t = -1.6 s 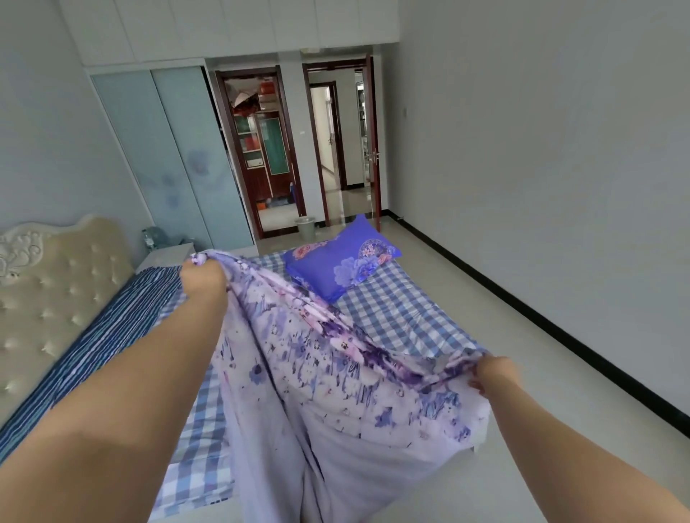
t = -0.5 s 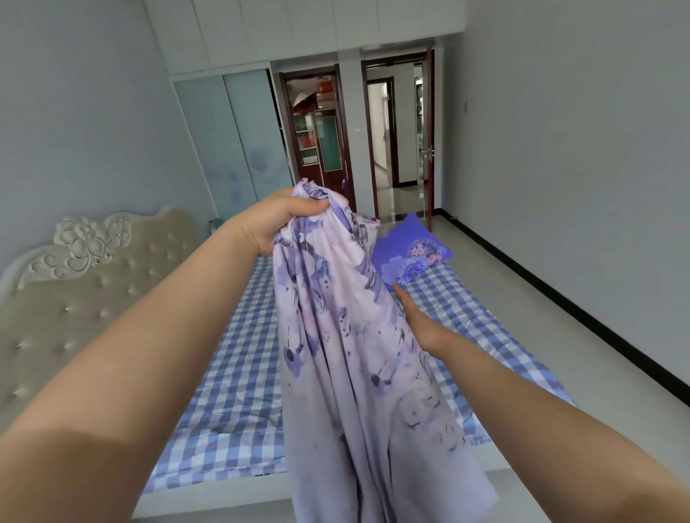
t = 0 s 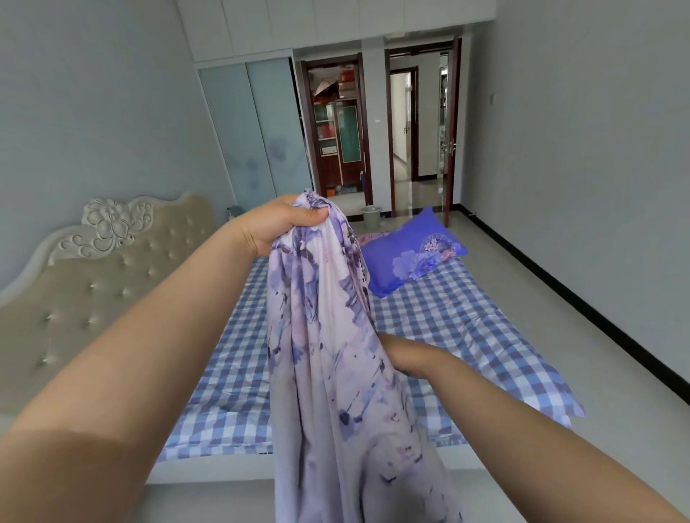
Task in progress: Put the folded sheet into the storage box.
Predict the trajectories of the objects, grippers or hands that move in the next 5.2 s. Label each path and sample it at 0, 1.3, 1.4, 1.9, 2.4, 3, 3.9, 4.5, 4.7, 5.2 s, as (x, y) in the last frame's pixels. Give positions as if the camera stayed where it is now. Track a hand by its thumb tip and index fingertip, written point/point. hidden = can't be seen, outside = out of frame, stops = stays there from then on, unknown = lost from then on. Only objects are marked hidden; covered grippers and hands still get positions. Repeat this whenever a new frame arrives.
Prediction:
lilac floral bed sheet: (336, 377) (352, 328) (358, 331) (347, 303) (375, 153) (401, 230) (387, 245) (386, 271) (389, 273) (400, 276)
left hand: (337, 224)/(337, 228) (189, 172)/(198, 178) (206, 175)/(212, 189) (236, 181)/(244, 183) (323, 9)/(322, 12) (396, 180)/(385, 162) (351, 188)/(335, 198) (377, 239)/(379, 243) (384, 240)/(387, 242) (395, 244)/(392, 243)
right hand: (348, 350)/(342, 343) (439, 198)/(452, 208) (447, 192)/(454, 200) (411, 166)/(403, 168) (429, 23)/(418, 11) (386, 178)/(387, 181) (433, 184)/(432, 190) (385, 241)/(382, 247) (390, 244)/(387, 251) (398, 235)/(385, 243)

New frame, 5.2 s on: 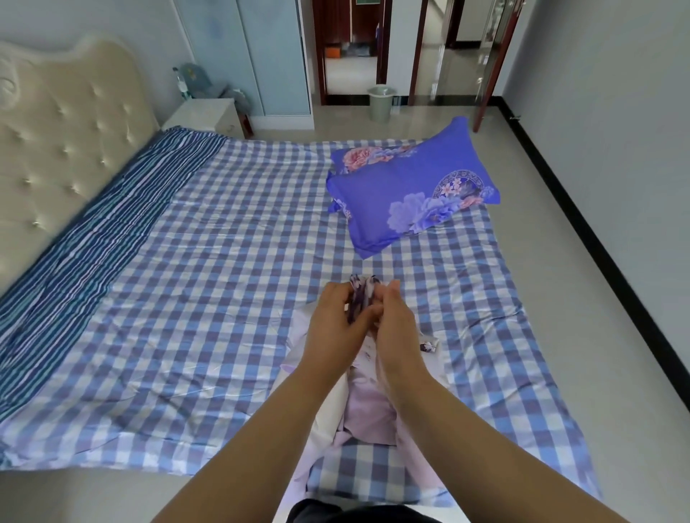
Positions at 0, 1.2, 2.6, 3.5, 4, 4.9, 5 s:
lilac floral bed sheet: (367, 404) outside outside outside outside hidden hidden
left hand: (375, 300)/(368, 296) outside unknown
right hand: (387, 282)/(355, 286) outside outside unknown

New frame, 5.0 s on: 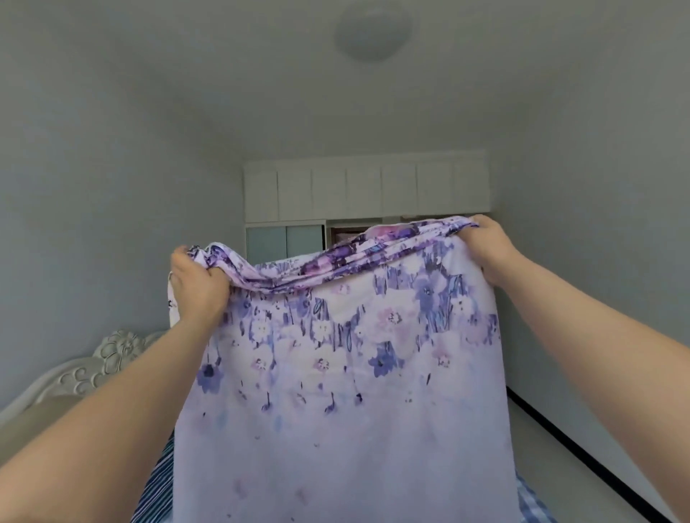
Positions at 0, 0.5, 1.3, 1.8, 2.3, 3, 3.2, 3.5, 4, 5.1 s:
lilac floral bed sheet: (345, 394) (355, 342) (371, 275) (343, 337) (316, 457) outside outside outside outside outside
left hand: (207, 270)/(186, 253) (299, 303)/(277, 266) (324, 238)/(310, 213) (278, 305)/(276, 312) (249, 451)/(233, 457) outside outside outside outside outside
right hand: (457, 232)/(459, 232) (434, 246)/(430, 247) (422, 205)/(420, 202) (398, 302)/(398, 307) (386, 484)/(401, 493) outside outside outside outside outside

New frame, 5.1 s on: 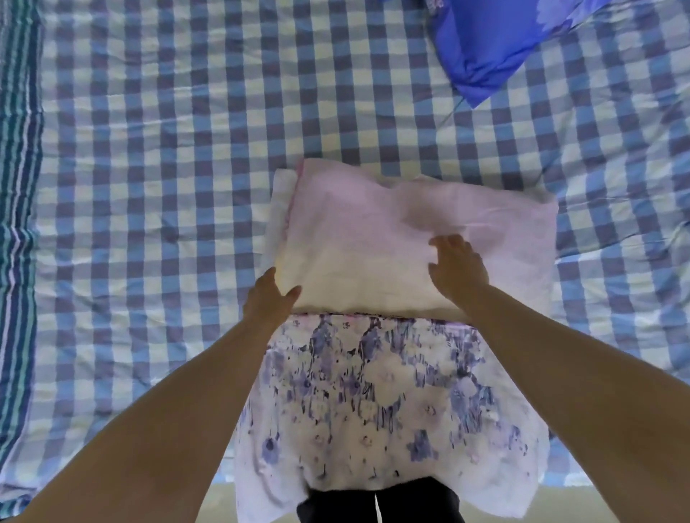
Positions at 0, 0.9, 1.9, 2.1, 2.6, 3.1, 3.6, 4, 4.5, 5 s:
lilac floral bed sheet: (394, 334) (390, 322) (422, 329) (435, 324) (440, 327) (457, 323) (453, 318) (456, 318) (458, 318) (455, 312)
left hand: (298, 285)/(271, 268) (315, 241)/(292, 228) (424, 238)/(441, 212) (444, 231)/(448, 204) (451, 215)/(450, 205) (489, 210)/(472, 213) (467, 207)/(459, 212) (470, 199)/(466, 199) (503, 237)/(503, 210) (514, 203)/(494, 194)
right hand: (433, 261)/(432, 240) (381, 323)/(376, 306) (488, 241)/(521, 214) (507, 206)/(513, 215) (520, 261)/(515, 253) (573, 222)/(561, 220) (503, 238)/(495, 228) (543, 206)/(530, 205) (537, 211)/(544, 211) (596, 195)/(589, 197)

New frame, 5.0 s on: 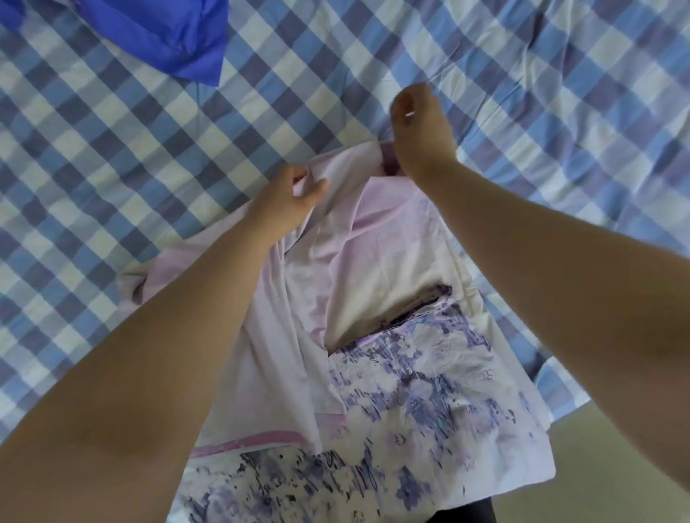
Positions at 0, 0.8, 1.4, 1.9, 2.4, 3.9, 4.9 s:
lilac floral bed sheet: (350, 345) (346, 356) (346, 352) (319, 355) (307, 368) (304, 407) (285, 437)
left hand: (324, 178)/(305, 174) (389, 216)/(380, 239) (324, 122)/(305, 88) (139, 306)/(131, 318) (164, 322)/(150, 291) (215, 445)/(179, 439) (244, 509)/(243, 492)
right hand: (399, 104)/(397, 108) (407, 216)/(399, 237) (358, 226)/(357, 198) (231, 287)/(207, 273) (226, 297)/(210, 267) (255, 396)/(274, 386) (147, 411)/(132, 399)

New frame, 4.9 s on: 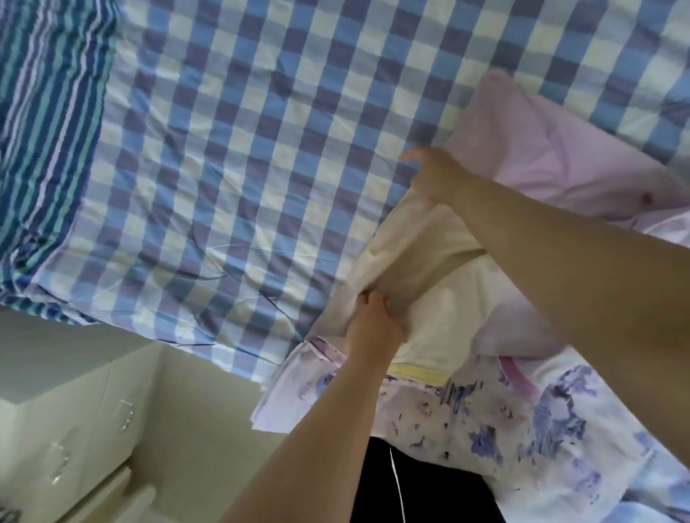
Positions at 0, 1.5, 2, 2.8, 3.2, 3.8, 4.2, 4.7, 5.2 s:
lilac floral bed sheet: (485, 318) (513, 304) (520, 303) (517, 297) (524, 302) (528, 314) (555, 316) (552, 310) (563, 318)
left hand: (385, 311)/(384, 299) (436, 262)/(425, 262) (405, 230)/(390, 196) (402, 204)/(410, 152) (448, 170)/(447, 132) (481, 295)/(512, 252) (503, 68)/(487, 78) (501, 68)/(497, 25) (619, 187)/(626, 167)
right hand: (414, 175)/(405, 153) (500, 282)/(494, 282) (469, 259)/(453, 218) (542, 125)/(588, 107) (634, 85)/(629, 87) (645, 217)/(640, 180) outside outside outside

